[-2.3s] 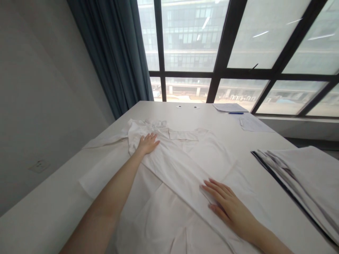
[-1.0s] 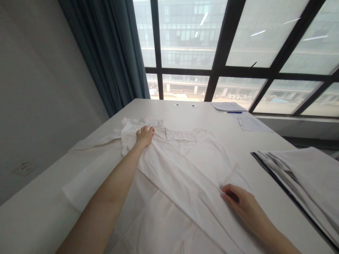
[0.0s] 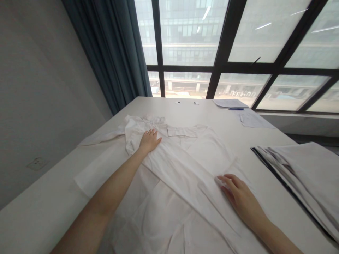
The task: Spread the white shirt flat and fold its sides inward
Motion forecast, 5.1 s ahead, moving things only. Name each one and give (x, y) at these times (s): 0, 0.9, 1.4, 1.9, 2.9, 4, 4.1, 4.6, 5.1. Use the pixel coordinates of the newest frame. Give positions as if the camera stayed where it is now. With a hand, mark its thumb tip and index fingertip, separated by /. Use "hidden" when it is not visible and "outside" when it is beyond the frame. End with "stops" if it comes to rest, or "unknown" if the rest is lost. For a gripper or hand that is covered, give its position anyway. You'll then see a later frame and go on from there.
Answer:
white shirt: (183, 190) (184, 198) stops
left hand: (160, 138)/(157, 132) (199, 188)/(202, 181) (198, 181)/(197, 181) (199, 187)/(198, 188) (190, 171)/(193, 173) (178, 159)/(182, 153) (176, 157)/(181, 152) (188, 169)/(190, 160) (193, 178)/(199, 171)
right hand: (223, 186)/(217, 179) (212, 203)/(208, 193) (216, 200)/(215, 204) (213, 205)/(210, 205) (215, 206)/(200, 195) (215, 206)/(200, 195) (215, 206)/(200, 195) (214, 204)/(202, 190) (214, 206)/(200, 194)

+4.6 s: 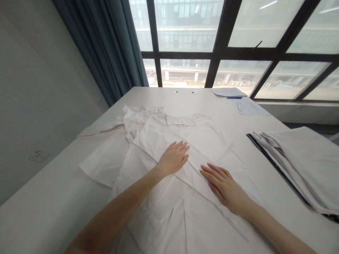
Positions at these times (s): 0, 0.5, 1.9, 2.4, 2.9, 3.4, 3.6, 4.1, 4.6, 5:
left hand: (186, 155)/(188, 147) (192, 163)/(197, 156) (190, 161)/(195, 157) (184, 158)/(195, 154) (188, 159)/(196, 154) (192, 162)/(195, 151) (192, 162)/(194, 150) (187, 149)/(186, 139) (170, 135)/(167, 127) (163, 130)/(158, 122)

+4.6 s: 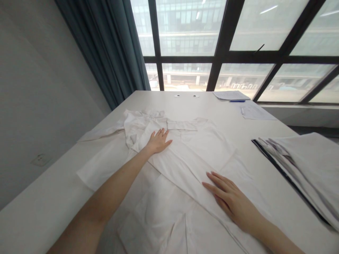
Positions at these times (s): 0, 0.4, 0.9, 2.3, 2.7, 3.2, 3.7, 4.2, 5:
white shirt: (184, 186) (184, 184) (184, 185) (184, 191) (185, 194) (185, 195) (185, 192) (185, 189) (184, 189)
left hand: (171, 141)/(168, 131) (164, 134)/(160, 127) (161, 133)/(162, 127) (149, 147)/(149, 139) (138, 145)/(135, 146) (129, 142)/(130, 144) (164, 146)/(163, 138) (164, 140)/(160, 132) (161, 135)/(160, 131)
right hand: (216, 196)/(203, 185) (215, 197)/(203, 186) (215, 196)/(202, 185) (217, 204)/(207, 185) (242, 198)/(237, 183) (242, 197)/(239, 191) (238, 195)/(236, 190) (230, 194)/(223, 181) (208, 213)/(195, 193)

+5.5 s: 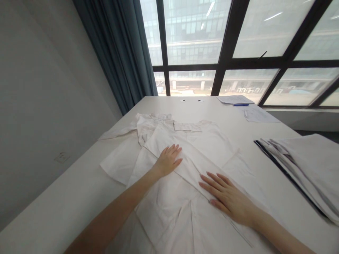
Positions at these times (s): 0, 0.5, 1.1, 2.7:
white shirt: (190, 185) (190, 185) (190, 185) (190, 192)
left hand: (180, 158)/(181, 148) (167, 168)/(170, 156) (156, 154)/(158, 148) (138, 151)/(135, 149)
right hand: (210, 202)/(199, 185) (222, 221)/(208, 200) (231, 172)/(225, 165) (259, 160)/(257, 155)

